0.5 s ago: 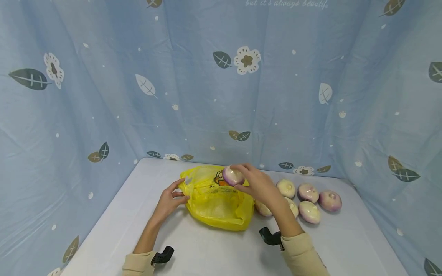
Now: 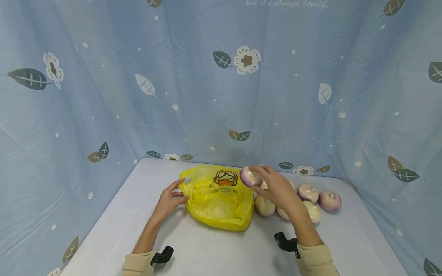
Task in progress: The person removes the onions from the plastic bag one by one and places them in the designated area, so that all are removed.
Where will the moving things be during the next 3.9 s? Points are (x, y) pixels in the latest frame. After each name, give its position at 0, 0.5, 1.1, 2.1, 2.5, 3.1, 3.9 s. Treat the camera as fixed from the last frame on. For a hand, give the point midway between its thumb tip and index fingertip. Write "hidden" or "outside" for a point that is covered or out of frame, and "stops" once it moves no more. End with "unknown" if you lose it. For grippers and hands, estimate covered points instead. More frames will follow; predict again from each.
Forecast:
purple and white onion: (251, 177) (271, 182) (292, 192) (324, 204) (334, 206) (335, 217) (333, 218)
right hand: (250, 180) (271, 186) (293, 195) (324, 208) (335, 211) (338, 220) (335, 221)

